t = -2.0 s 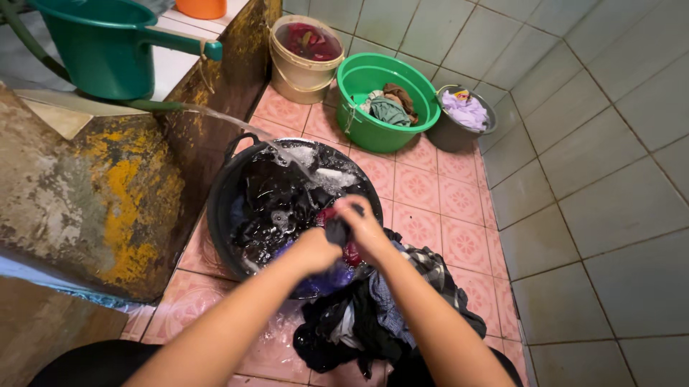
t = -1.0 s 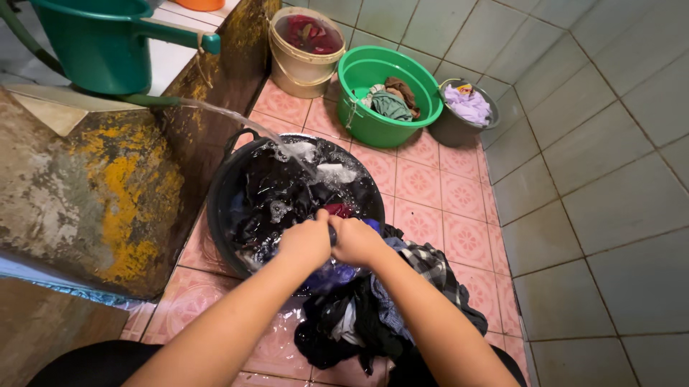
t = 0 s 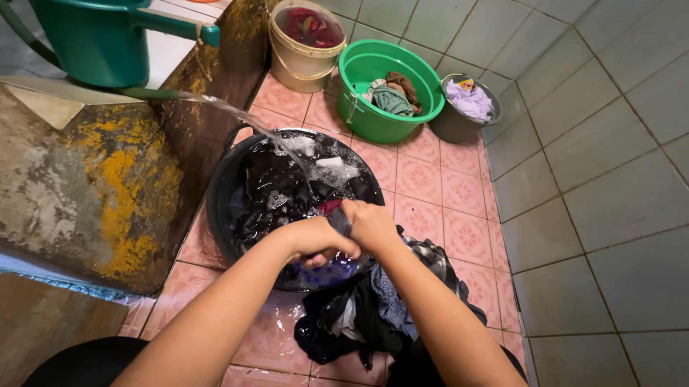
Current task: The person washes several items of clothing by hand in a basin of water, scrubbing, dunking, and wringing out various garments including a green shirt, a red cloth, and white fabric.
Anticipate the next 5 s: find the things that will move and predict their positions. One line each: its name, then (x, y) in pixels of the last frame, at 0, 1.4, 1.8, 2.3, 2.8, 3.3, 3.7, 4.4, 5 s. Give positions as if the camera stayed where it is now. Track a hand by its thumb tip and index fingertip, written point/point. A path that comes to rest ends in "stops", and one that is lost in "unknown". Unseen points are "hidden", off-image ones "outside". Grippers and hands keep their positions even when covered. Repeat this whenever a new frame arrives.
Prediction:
small dark gray cloth: (339, 223) (338, 231) (339, 234) (337, 242) (330, 231) (356, 222) (390, 153) (374, 94) (374, 94)
blue and red garment: (332, 266) (332, 266) (332, 266) (332, 266) (332, 266) (332, 266) (332, 266) (317, 245) (315, 226)
left hand: (353, 252)/(336, 253) (351, 258)/(331, 254) (329, 247)/(326, 222) (325, 247)/(334, 225) (323, 245)/(329, 210) (307, 230)/(294, 199) (307, 235)/(296, 208) (284, 251)/(292, 241) (287, 215)/(286, 202)
right hand: (344, 218)/(346, 208) (345, 232)/(349, 220) (344, 238)/(346, 229) (341, 246)/(345, 240) (339, 245)/(342, 220) (345, 227)/(355, 214) (404, 173)/(431, 151) (324, 273)/(321, 253) (353, 206)/(348, 205)

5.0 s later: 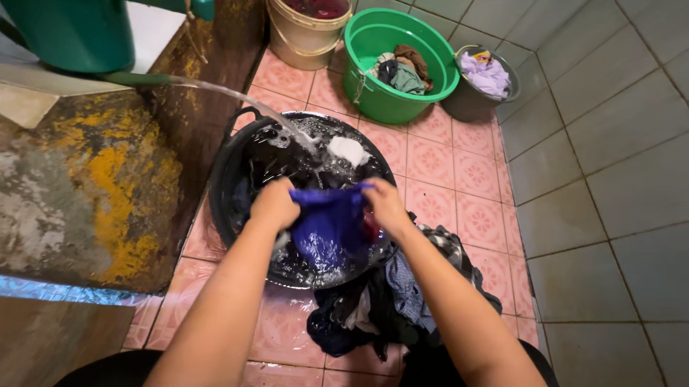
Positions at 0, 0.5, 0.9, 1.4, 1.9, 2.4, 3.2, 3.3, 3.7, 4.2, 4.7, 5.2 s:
blue and red garment: (328, 223) (353, 190) (352, 189) (333, 203) (333, 213) (323, 163) (354, 204) (352, 203) (357, 201) (328, 209) (320, 246) (337, 224)
left hand: (294, 205)/(292, 191) (296, 162)/(288, 157) (344, 168)/(341, 156) (289, 194)/(285, 181) (315, 215)/(303, 193) (324, 165)/(335, 200) (344, 193)/(360, 195) (336, 193)/(350, 191) (336, 183)/(333, 213) (346, 211)/(347, 211) (349, 237)/(346, 243) (323, 214)/(323, 214)
right hand: (363, 195)/(358, 193) (391, 153)/(386, 148) (329, 237)/(347, 195) (370, 217)/(372, 212) (370, 230)/(369, 220) (367, 182)/(357, 164) (379, 180)/(363, 176) (379, 182)/(366, 180) (379, 168)/(382, 162) (364, 172)/(358, 150) (341, 207)/(336, 187) (333, 236)/(337, 228)

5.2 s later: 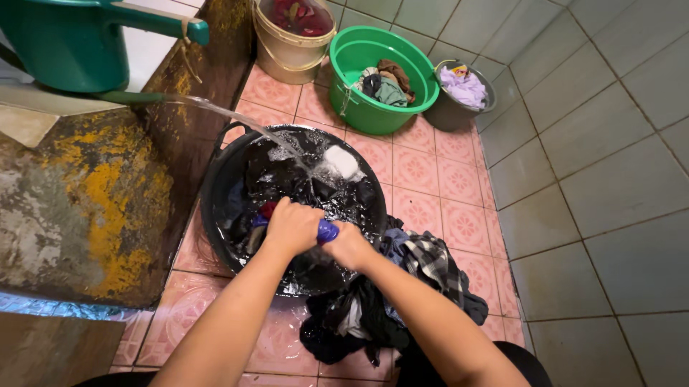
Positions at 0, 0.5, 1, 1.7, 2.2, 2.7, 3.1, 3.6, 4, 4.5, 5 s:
blue and red garment: (324, 230) (325, 211) (318, 240) (335, 224) (296, 168) (304, 177) (339, 190) (307, 170) (322, 193) (368, 239) (363, 293)
left hand: (314, 225)/(314, 224) (326, 223)/(319, 210) (349, 239)/(342, 237) (327, 210)/(343, 191) (319, 172)/(304, 173) (327, 177)/(324, 184) (348, 206)/(348, 204) (329, 161)/(328, 176) (337, 195)/(324, 194) (356, 241)/(351, 216) (350, 273)/(358, 274)
right hand: (324, 246)/(328, 238) (344, 228)/(339, 193) (340, 212)/(341, 206) (326, 240)/(327, 228) (317, 239)/(342, 195) (323, 202)/(331, 185) (311, 235)/(312, 222) (324, 234)/(318, 218) (357, 209)/(361, 201) (365, 190)/(351, 206) (330, 204)/(339, 228)

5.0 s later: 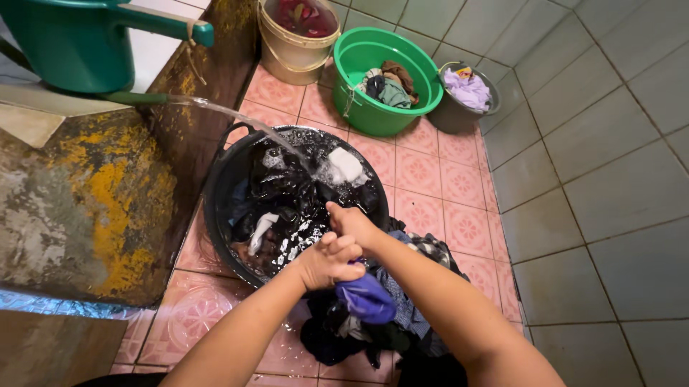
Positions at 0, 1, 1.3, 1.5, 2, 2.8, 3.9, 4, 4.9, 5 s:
blue and red garment: (363, 292) (366, 200) (369, 219) (368, 205) (367, 72) (351, 74) stops
white sock: (262, 230) (262, 230) (262, 230) (262, 230) (262, 230) (256, 221) (279, 243) (276, 241) stops
white sock: hidden hidden hidden hidden hidden hidden (328, 244) (329, 241) (346, 218) (342, 222)
left hand: (350, 272)/(359, 274) (367, 243)/(342, 181) (365, 206)/(353, 175) (365, 204)/(353, 179) (361, 186)/(351, 166) (275, 237)/(276, 216) (286, 228)/(283, 221) (284, 224)/(281, 217) (282, 253)/(270, 234) (277, 249)/(270, 243)
right hand: (330, 203)/(340, 227) (355, 202)/(348, 200) (370, 201)/(358, 204) (376, 188)/(358, 192) (398, 141)/(390, 142) (351, 228)/(353, 208) (329, 240)/(327, 239) (342, 225)/(340, 222) (354, 210)/(350, 209) (348, 214)/(344, 212)

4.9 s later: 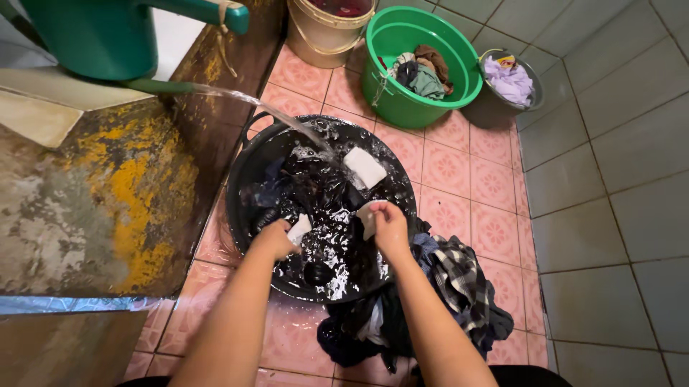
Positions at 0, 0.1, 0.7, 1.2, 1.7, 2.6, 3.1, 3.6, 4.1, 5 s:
white sock: (298, 230) (297, 231) (324, 208) (316, 215) (294, 226) (299, 191) (323, 187) (303, 174) (313, 165) (352, 159)
white sock: (368, 218) (363, 222) (337, 210) hidden hidden hidden hidden hidden hidden hidden
white sock: (364, 168) (364, 168) (364, 168) (361, 172) (366, 181) (354, 201) (354, 201) (344, 225) (361, 191) (383, 176)
left hand: (300, 248)/(289, 227) (294, 244)/(288, 236) (325, 190)/(325, 205) (321, 216)/(321, 210) (305, 230)/(293, 229) (310, 196)/(298, 198) (332, 207)/(331, 192) (301, 181)/(304, 173) (313, 172)/(318, 165) (348, 169)/(354, 164)
right hand: (377, 211)/(373, 210) (370, 214)/(367, 212) (329, 226)/(328, 206) (364, 182)/(368, 172) (358, 205)/(358, 202) (326, 266)/(324, 254) (346, 192)/(348, 183) (342, 236)/(341, 230) (366, 185)/(362, 181) (395, 165)/(389, 156)

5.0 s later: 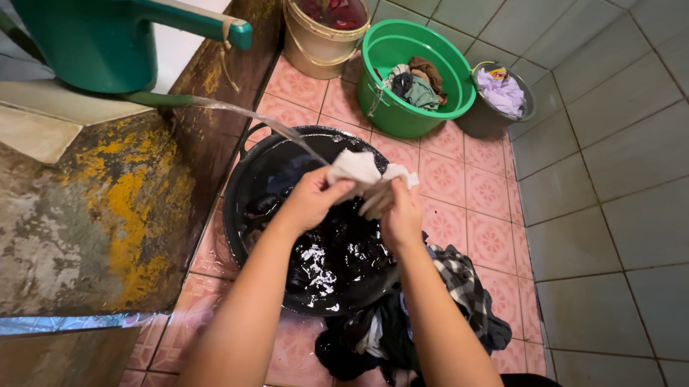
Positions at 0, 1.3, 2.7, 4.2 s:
white sock: (353, 172) (362, 201) (405, 240) (376, 247)
left hand: (348, 181)/(354, 176) (354, 247)/(348, 197) (412, 289)/(385, 191) (368, 237)/(370, 231)
right hand: (395, 177)/(389, 168) (369, 192)/(372, 173) (420, 216)/(398, 200) (358, 263)/(359, 256)

